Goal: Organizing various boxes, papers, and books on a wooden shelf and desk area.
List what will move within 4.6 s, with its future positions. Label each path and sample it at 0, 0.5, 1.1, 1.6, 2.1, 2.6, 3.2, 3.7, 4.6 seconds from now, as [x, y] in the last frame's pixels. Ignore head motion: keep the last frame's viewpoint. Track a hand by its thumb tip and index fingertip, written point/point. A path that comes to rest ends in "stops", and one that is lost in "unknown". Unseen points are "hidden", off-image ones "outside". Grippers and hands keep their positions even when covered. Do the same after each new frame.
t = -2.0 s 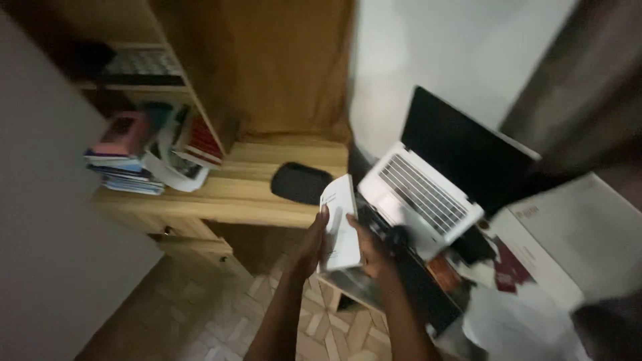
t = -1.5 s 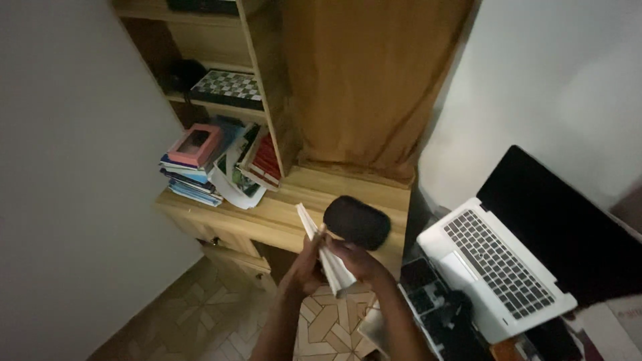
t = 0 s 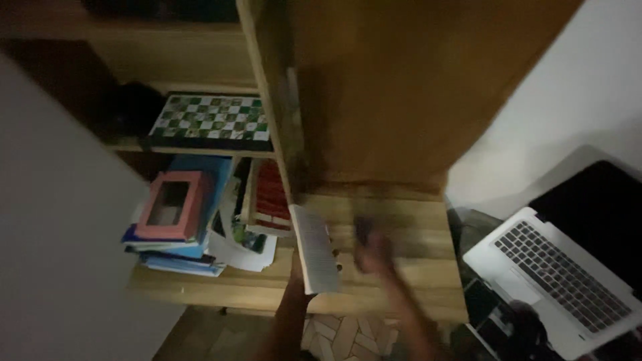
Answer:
white booklet: [315, 249] [338, 242] [370, 276] [397, 244] [355, 249] [324, 257] [314, 258] [307, 268] [300, 288]
camouflage pad with black back: [363, 241] [361, 208] [353, 226] [388, 257] [397, 247] stops
small ID card: hidden hidden hidden hidden [352, 289] [352, 289] [352, 289] [349, 287] [342, 256]
left hand: [325, 227]/[327, 229] [325, 231]/[327, 229] [343, 255]/[351, 241] [373, 248]/[379, 230] [318, 252]/[314, 240] [295, 260]/[290, 246] [286, 265]/[283, 254] [288, 287]/[273, 292] [323, 250]/[331, 259]
right hand: [355, 250]/[364, 258] [359, 228]/[347, 232] [368, 254]/[361, 229] [393, 257]/[402, 212] [380, 242]/[376, 233] [349, 260]/[354, 243] [351, 256]/[351, 249] [350, 299]/[353, 263] [345, 253]/[343, 254]

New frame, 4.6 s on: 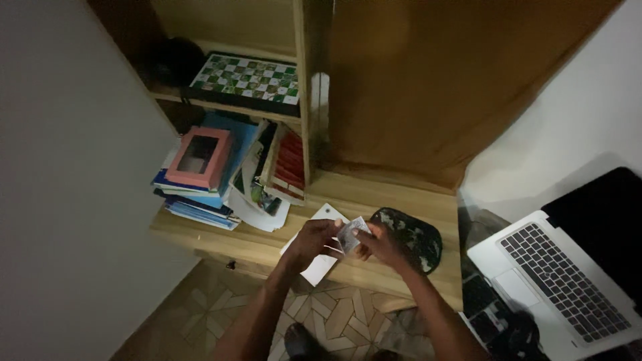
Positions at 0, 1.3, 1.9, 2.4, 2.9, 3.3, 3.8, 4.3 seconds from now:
camouflage pad with black back: [407, 239] [402, 227] [367, 198] [414, 194] [415, 153] [385, 168] [395, 163] [409, 147]
small ID card: [352, 235] [348, 223] [344, 206] [341, 191] [346, 197] [337, 200] [340, 200] [344, 201]
left hand: [336, 222]/[342, 233] [337, 217]/[348, 225] [332, 211]/[346, 202] [327, 203]/[343, 192] [328, 205]/[345, 195] [327, 204]/[345, 186] stops
right hand: [356, 233]/[353, 235] [416, 228]/[420, 218] [390, 207]/[400, 185] [408, 202]/[422, 182] [422, 172]/[434, 145] [397, 181]/[409, 170] [410, 177]/[420, 164] [425, 168]/[441, 144]

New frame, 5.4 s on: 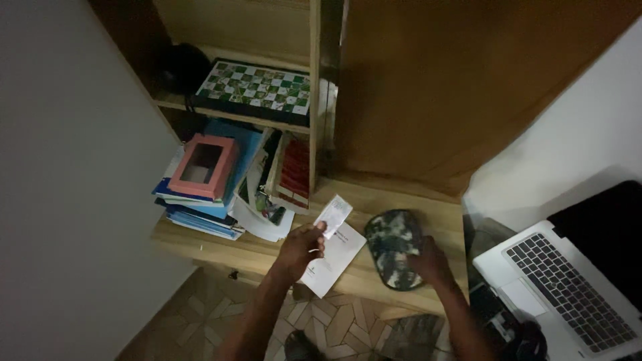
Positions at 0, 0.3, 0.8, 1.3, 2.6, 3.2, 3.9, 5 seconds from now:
white booklet: [331, 258] [331, 258] [336, 254] [290, 222] [288, 182] stops
small ID card: [333, 216] [341, 229] [358, 266] [324, 231] [275, 136] [268, 61] outside outside
left hand: [321, 224]/[326, 234] [327, 237]/[332, 242] [317, 262]/[298, 241] [274, 241]/[284, 222] [248, 139]/[258, 152] [222, 72]/[249, 89] outside outside
right hand: [405, 255]/[422, 240] [369, 242]/[369, 235] [354, 259]/[352, 261] [320, 227]/[329, 222] [295, 142]/[298, 125] [294, 96]/[291, 57] outside outside

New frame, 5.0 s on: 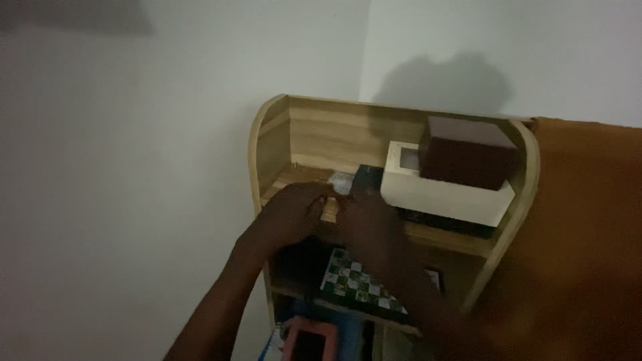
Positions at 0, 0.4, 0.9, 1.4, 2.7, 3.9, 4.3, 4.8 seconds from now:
small ID card: [341, 183] [344, 197] [344, 197] hidden hidden hidden hidden hidden
left hand: [323, 200]/[329, 193] [330, 217]/[339, 203] [419, 342]/[422, 341] outside outside outside outside outside
right hand: [347, 225]/[353, 214] [345, 233]/[351, 218] [449, 339]/[445, 316] outside outside unknown

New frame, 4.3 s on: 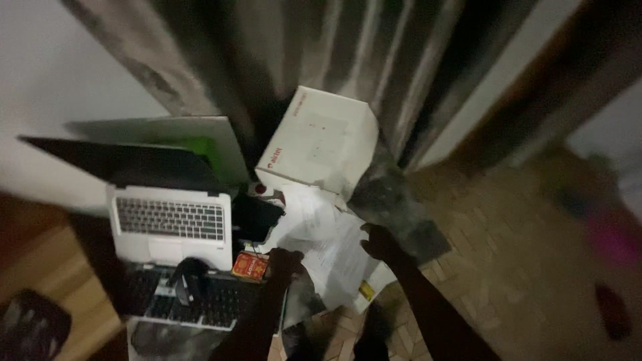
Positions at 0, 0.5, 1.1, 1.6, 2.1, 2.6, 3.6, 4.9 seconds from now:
bunch of white printed sheets: [323, 241] [325, 221] [335, 227] [333, 217] [338, 225] [348, 229] [402, 193] [309, 165]
papers with yellow stripe: [367, 287] [363, 274] [373, 277] [370, 265] [373, 270] [373, 270] [347, 247] [374, 248]
left hand: [302, 248]/[302, 250] [321, 255]/[309, 261] [332, 257]/[308, 262] [326, 251]/[312, 252] [323, 254]/[321, 256] [335, 247]/[332, 246] [338, 253]/[302, 244] [311, 246]/[308, 245]
right hand: [361, 241]/[362, 224] [367, 240]/[370, 211] [376, 237]/[373, 228] [368, 223]/[367, 205] [332, 206]/[335, 196] [368, 235]/[380, 235] [409, 178]/[406, 173] [322, 168]/[333, 167]

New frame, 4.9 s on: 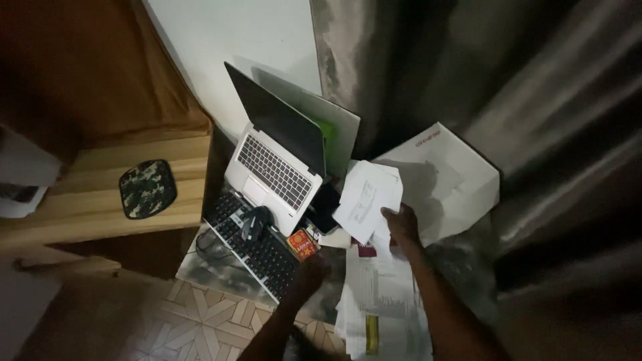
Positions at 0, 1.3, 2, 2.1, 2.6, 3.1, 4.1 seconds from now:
bunch of white printed sheets: [369, 203] [342, 253] [139, 293] [119, 292] [46, 258] [27, 218] outside
left hand: [327, 271]/[325, 268] [319, 250]/[319, 246] [87, 301]/[105, 289] [72, 302]/[84, 292] [18, 265]/outside outside outside
right hand: [380, 212]/[391, 217] [358, 253]/[354, 233] [154, 285]/[166, 256] [137, 286]/[142, 259] [65, 243]/[68, 221] [56, 203]/[75, 199] [27, 198]/[55, 164]

